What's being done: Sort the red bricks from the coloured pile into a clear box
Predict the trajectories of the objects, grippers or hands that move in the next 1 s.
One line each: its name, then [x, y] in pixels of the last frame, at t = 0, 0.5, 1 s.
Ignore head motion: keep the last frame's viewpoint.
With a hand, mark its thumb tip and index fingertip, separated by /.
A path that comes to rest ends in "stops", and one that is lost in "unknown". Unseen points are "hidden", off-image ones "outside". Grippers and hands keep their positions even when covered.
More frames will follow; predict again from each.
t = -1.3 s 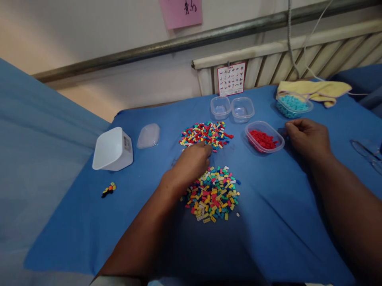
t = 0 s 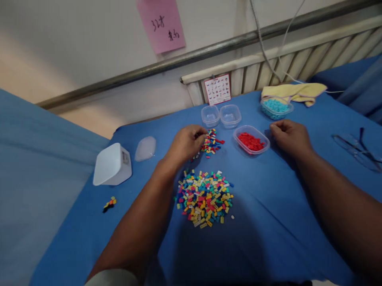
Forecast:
left hand: [205, 137]/[207, 136] [182, 164]/[186, 158] [182, 169]/[182, 166]

